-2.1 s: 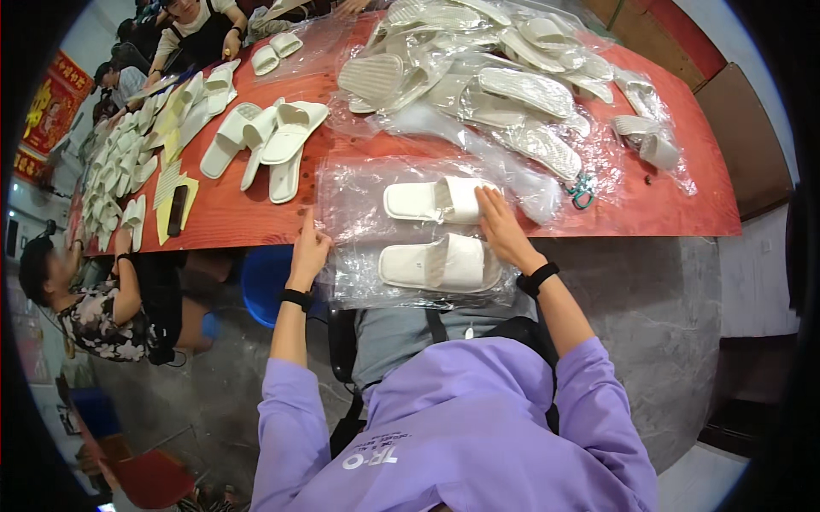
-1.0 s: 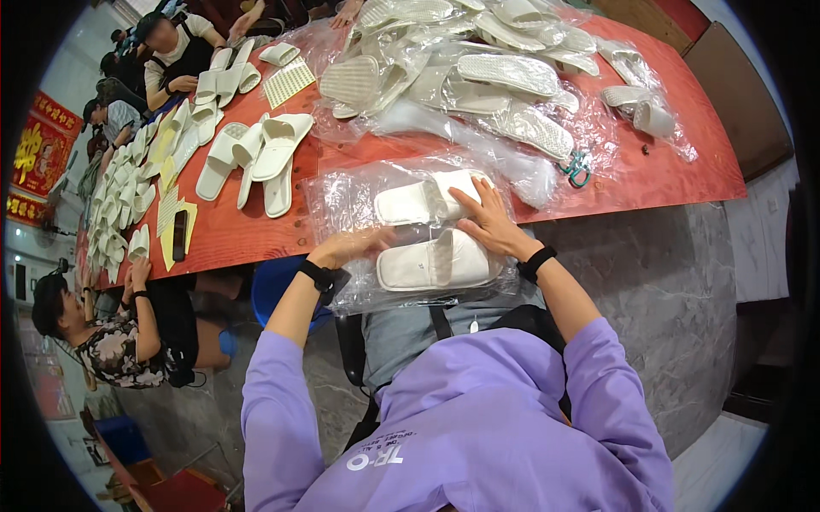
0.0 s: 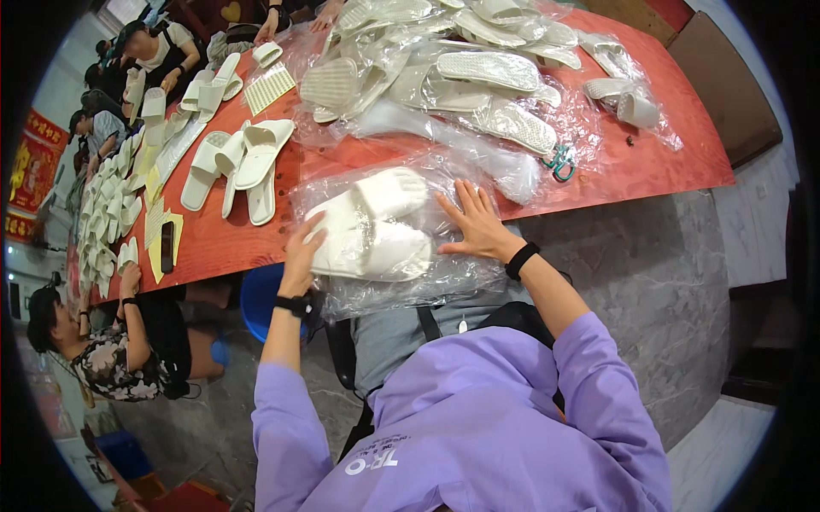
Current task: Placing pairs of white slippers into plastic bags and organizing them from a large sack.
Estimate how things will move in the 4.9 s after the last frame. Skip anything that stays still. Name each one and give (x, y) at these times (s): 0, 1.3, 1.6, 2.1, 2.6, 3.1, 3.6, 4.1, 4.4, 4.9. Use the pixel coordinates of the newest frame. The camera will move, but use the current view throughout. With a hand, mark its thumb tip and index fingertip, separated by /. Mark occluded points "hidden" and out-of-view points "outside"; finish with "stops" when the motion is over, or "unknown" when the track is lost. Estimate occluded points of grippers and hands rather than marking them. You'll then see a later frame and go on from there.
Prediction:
pair of white slippers: (369, 228) (393, 228) (396, 226) (407, 222) stops
teal-handled scissors: (560, 161) (560, 161) (560, 161) (560, 161) (560, 161) (576, 177) (575, 190) (537, 261) (421, 261) (392, 253)
left hand: (324, 234)/(323, 217) (373, 265)/(358, 246) (373, 273)/(358, 250) (383, 265)/(378, 250) (391, 219)/(369, 221) (378, 228)/(371, 224) (374, 232)/(373, 233) (378, 234)/(384, 231) (383, 244)/(387, 242) (383, 245)/(386, 245)
right hand: (440, 251)/(440, 196) (447, 247)/(451, 194) (461, 204)/(452, 187) (511, 184)/(510, 168) (551, 160)/(567, 162) (580, 190)/(588, 170) (577, 200)/(590, 184) (546, 272)/(539, 246) (432, 269)/(439, 256) (399, 254)/(428, 259)

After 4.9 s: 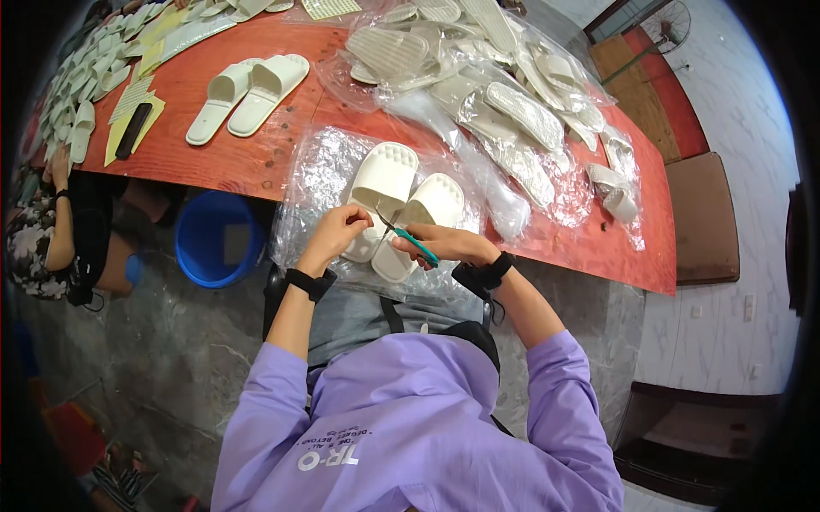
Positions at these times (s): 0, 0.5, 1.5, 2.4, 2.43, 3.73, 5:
teal-handled scissors: (407, 238) (477, 242) (568, 230) stops
left hand: (366, 223)/(368, 225) (368, 226)/(368, 227) (142, 252)/(142, 249) (391, 258)/(397, 233) (394, 257)/(399, 231) (439, 308)/(451, 290) (374, 247)/(363, 248)
right hand: (394, 240)/(410, 255) (460, 250)/(456, 246) (556, 241)/(553, 238) (517, 234)/(515, 239) (518, 235)/(516, 239) (471, 296)/(476, 277) (400, 239)/(403, 216)

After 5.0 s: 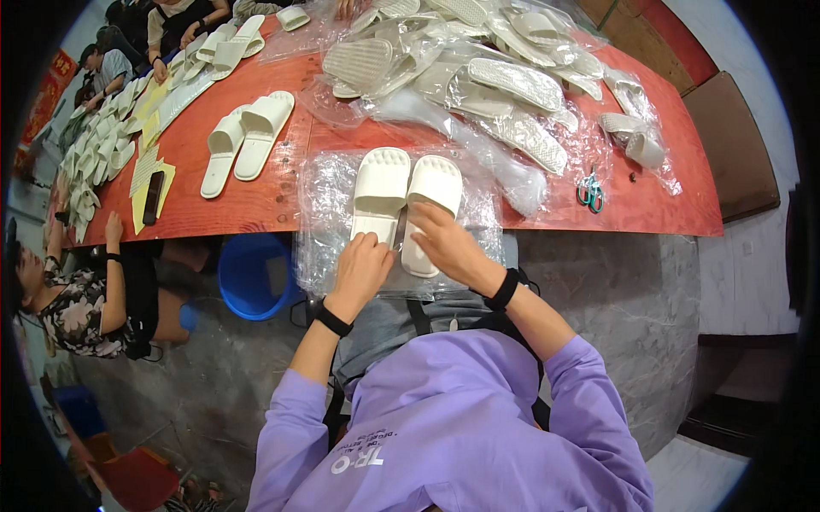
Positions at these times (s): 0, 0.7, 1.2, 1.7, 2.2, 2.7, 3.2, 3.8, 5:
left hand: (393, 254)/(383, 256) (401, 233)/(393, 223) (402, 233)/(394, 202) (412, 227)/(404, 200) (413, 172)/(417, 159) (410, 161)/(416, 158) (404, 167)/(409, 163) (404, 171)/(408, 169) (407, 176)/(408, 175)
right hand: (414, 240)/(413, 217) (472, 165)/(467, 161) (382, 161)/(365, 148) (410, 145)/(404, 142) (433, 171)/(423, 162) (429, 174)/(428, 147) (424, 167)/(425, 160) (419, 165)/(417, 161) (415, 175)/(417, 173)

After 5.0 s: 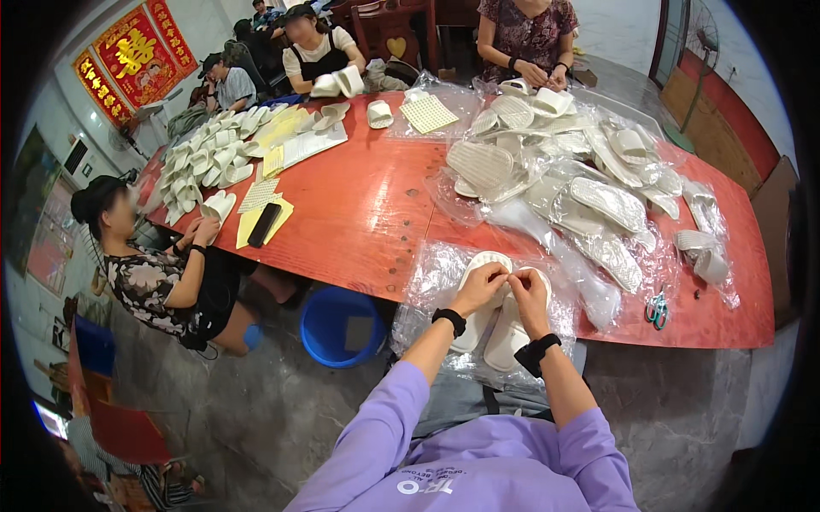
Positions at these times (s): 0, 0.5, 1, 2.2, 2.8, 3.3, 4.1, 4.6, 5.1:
pair of white slippers: (500, 311) (496, 307) (364, 217) stops
clear plastic bag with white slippers: (600, 250) (600, 250) (600, 250) (600, 250) (665, 219) (526, 308) (504, 319) (493, 317) (496, 316)
left hand: (506, 278)/(506, 277) (485, 252)/(487, 261) (347, 191)/(330, 184) (499, 319)/(498, 295) (499, 320)/(499, 295) (478, 306)/(484, 294) (383, 272)/(386, 263) (440, 291)/(426, 274) (433, 268)/(441, 271)
right hand: (512, 278)/(514, 277) (551, 295)/(549, 282) (552, 298)/(552, 285) (639, 265)/(640, 270) (701, 176)/(701, 162) (474, 330)/(464, 293) (546, 321)/(544, 295) (533, 308)/(541, 277) (539, 292)/(546, 275)

